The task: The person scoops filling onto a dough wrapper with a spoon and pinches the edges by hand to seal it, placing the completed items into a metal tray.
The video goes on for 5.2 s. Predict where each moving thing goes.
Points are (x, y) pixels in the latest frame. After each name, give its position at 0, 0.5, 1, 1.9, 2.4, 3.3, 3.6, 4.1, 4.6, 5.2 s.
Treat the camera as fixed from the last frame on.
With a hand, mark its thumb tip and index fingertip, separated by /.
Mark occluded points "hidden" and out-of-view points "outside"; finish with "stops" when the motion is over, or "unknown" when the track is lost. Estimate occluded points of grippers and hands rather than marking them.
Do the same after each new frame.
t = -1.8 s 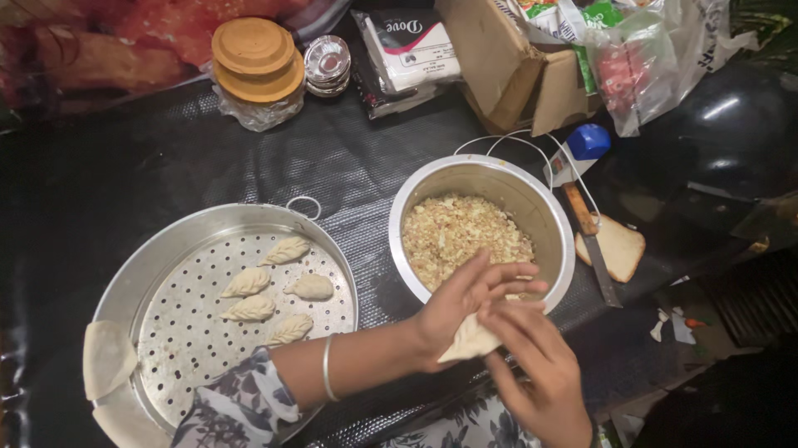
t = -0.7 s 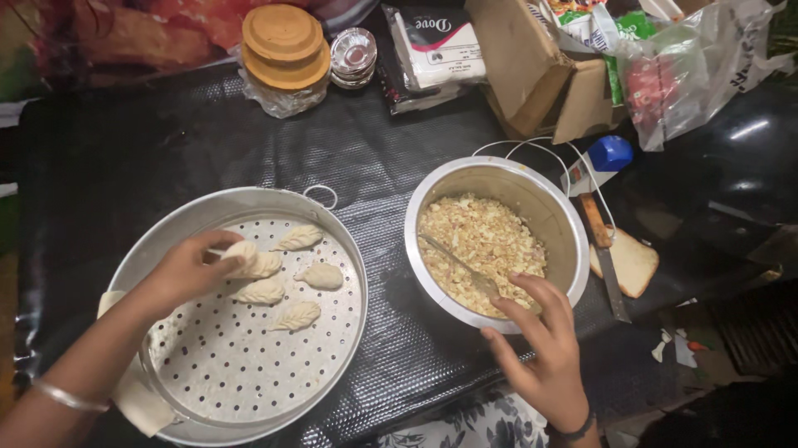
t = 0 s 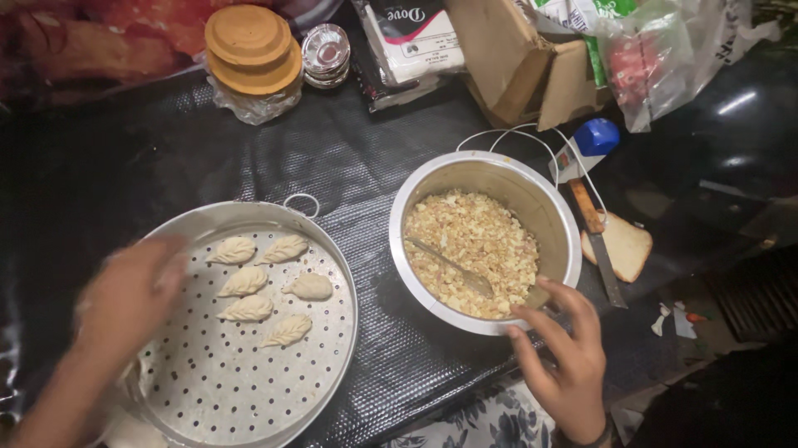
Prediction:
dough wrapper / dumpling: (87, 359) (95, 364) (161, 354) (490, 342) (422, 267) (384, 266) (383, 264) (393, 229) (466, 237) (478, 233)
metal spoon: (454, 268) (454, 268) (454, 268) hidden hidden (486, 240) (476, 238) (529, 231) (574, 232) (510, 262)
left hand: (173, 266)/(168, 243) (87, 342)/(96, 341) (184, 345)/(177, 330) (430, 216)/(513, 266) (424, 269)/(410, 266) (387, 229)/(401, 240) (380, 235)/(395, 237) (396, 208)/(414, 204) (446, 208)/(471, 210) (454, 204)/(486, 206)
right hand: (513, 331)/(520, 310) (532, 336)/(541, 315) (525, 342)/(528, 328) (490, 305)/(483, 284) (446, 266)/(443, 239) (491, 232)/(485, 226) (489, 226)/(482, 220) (545, 225)/(541, 215) (604, 229)/(604, 221) (511, 304)/(510, 303)

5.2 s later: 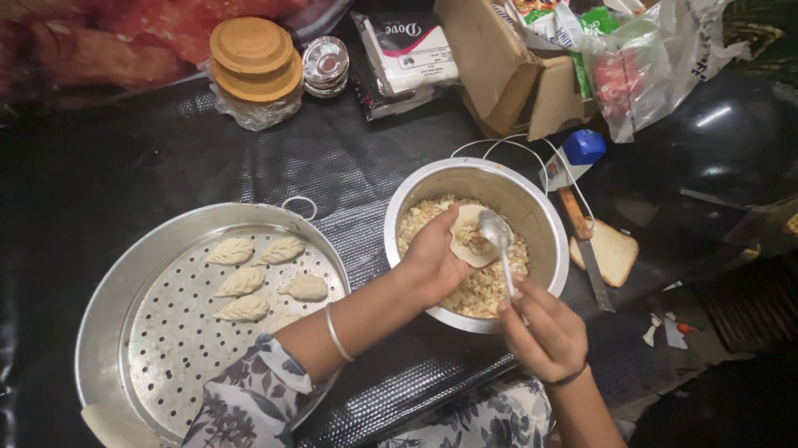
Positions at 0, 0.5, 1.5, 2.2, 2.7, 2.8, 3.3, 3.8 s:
dough wrapper / dumpling: (474, 235) (460, 241) (479, 291) (474, 294) (484, 296) (480, 296) (487, 301) (477, 296)
metal spoon: (505, 264) (477, 288) hidden hidden hidden hidden hidden hidden
left hand: (452, 209)/(483, 212) (444, 217)/(474, 220) (478, 286)/(495, 282) (480, 286)/(496, 283) (495, 300)/(505, 288) (487, 297)/(497, 273) (477, 303)/(494, 291) (476, 291)/(496, 283)
right hand: (507, 305)/(505, 304) (488, 349)/(480, 320) (517, 294)/(518, 283) (506, 327)/(503, 301) (511, 306)/(519, 289) (507, 311)/(514, 293) (502, 313)/(511, 292) (498, 308)/(499, 291)

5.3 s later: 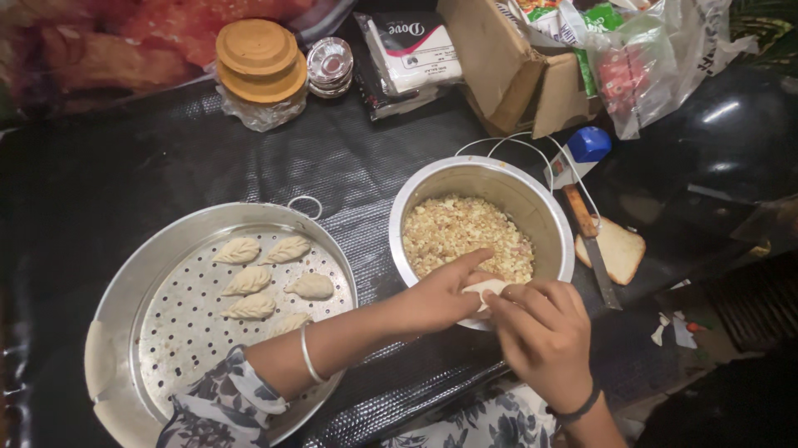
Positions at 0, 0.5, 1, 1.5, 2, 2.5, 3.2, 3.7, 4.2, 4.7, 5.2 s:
dough wrapper / dumpling: (485, 296) (488, 302) (479, 310) (487, 313) (492, 310) (490, 324) (487, 316) (474, 331) (454, 320) (205, 253) (194, 257)
left hand: (485, 296)/(493, 252) (499, 315)/(512, 241) (480, 247)/(533, 269) (482, 238)/(550, 250) (465, 233)/(520, 235) (456, 237)/(529, 249) (444, 240)/(507, 235) (456, 251)/(517, 244) (448, 324)/(464, 317) (214, 263)/(206, 246) (193, 257)/(193, 251)
right hand: (499, 315)/(489, 294) (498, 320)/(496, 300) (494, 324)/(490, 301) (493, 324)/(499, 304) (480, 329)/(480, 318) (467, 347)/(471, 334) (462, 434)/(457, 314) (482, 358)/(502, 307) (474, 346)/(483, 302) (496, 333)/(501, 308) (494, 328)/(493, 308)

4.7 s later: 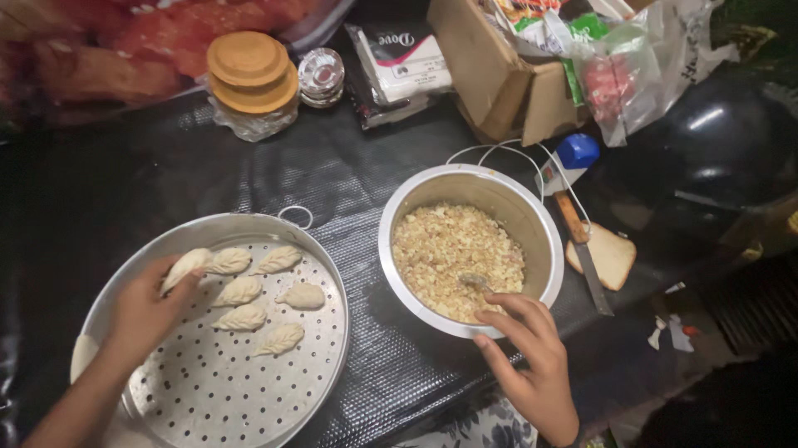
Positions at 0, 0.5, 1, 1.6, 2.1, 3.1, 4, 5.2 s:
dough wrapper / dumpling: (186, 268) (177, 271) (179, 274) (173, 285) stops
dough wrapper / dumpling: (82, 355) (82, 355) (82, 355) (77, 386) (79, 381) (423, 339) (449, 286) (367, 261)
metal spoon: (480, 285) (480, 285) (480, 285) (479, 290) (481, 289) hidden hidden (477, 260)
left hand: (199, 276)/(191, 260) (179, 271)/(179, 264) (180, 281)/(161, 282) (102, 393)/(82, 353) (71, 368)/(98, 359) (435, 328)/(447, 286) (445, 256)/(474, 252) (366, 238)/(382, 233)
right hand: (480, 341)/(485, 316) (478, 336)/(477, 317) (476, 335)/(473, 319) (480, 341)/(479, 326) (483, 345)/(479, 331) (451, 334)/(447, 293) (468, 259)/(466, 223) (483, 253)/(464, 264)

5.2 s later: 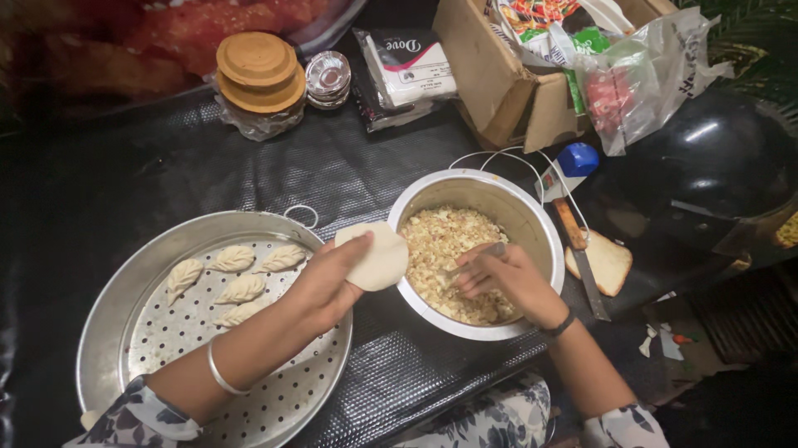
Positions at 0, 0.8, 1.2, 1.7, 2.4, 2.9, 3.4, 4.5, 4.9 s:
dough wrapper / dumpling: (373, 255) (413, 235) (463, 241) (452, 246) (419, 242) (423, 243) (450, 247) (456, 273) (468, 279)
metal spoon: (474, 261) (529, 239) (471, 256) (471, 267) (473, 300) (529, 286) (475, 271) (489, 315) (489, 315)
left hand: (366, 237)/(381, 233) (401, 221)/(417, 214) (437, 218)/(466, 216) (431, 218)/(463, 218) (403, 216)/(433, 215) (407, 218)/(434, 216) (433, 223)/(462, 223) (456, 252)/(481, 254) (464, 271)/(479, 266)
right hand: (480, 254)/(460, 265) (550, 237)/(524, 231) (483, 298)/(475, 272) (487, 309)/(478, 286) (490, 306)/(482, 300) (544, 282)/(523, 280) (484, 307)/(479, 281) (486, 293)/(485, 256) (500, 283)/(500, 270)

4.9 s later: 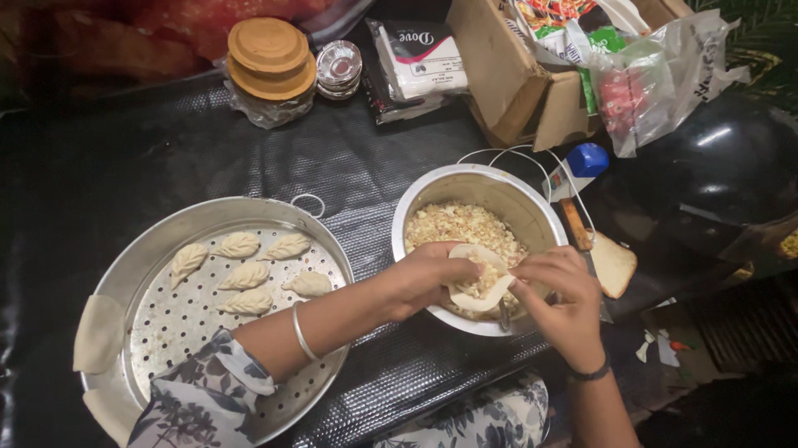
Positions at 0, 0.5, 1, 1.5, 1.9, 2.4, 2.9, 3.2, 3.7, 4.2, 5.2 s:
left hand: (477, 269)/(491, 265) (477, 261)/(489, 264) (487, 281)/(497, 262) (484, 276)/(491, 264) (485, 278)/(497, 267) (477, 265)/(494, 261) (482, 280)/(505, 266) (479, 283)/(494, 243) (475, 288)/(490, 250) (476, 297)/(491, 239) (481, 245)/(496, 256)
right hand: (513, 284)/(514, 270) (502, 305)/(501, 282) (508, 283)/(522, 261) (512, 289)/(511, 274) (500, 288)/(501, 273) (495, 287)/(497, 272) (493, 284)/(504, 258) (494, 287)/(495, 272) (498, 297)/(488, 278) (486, 293)/(493, 264) (499, 291)/(497, 276)

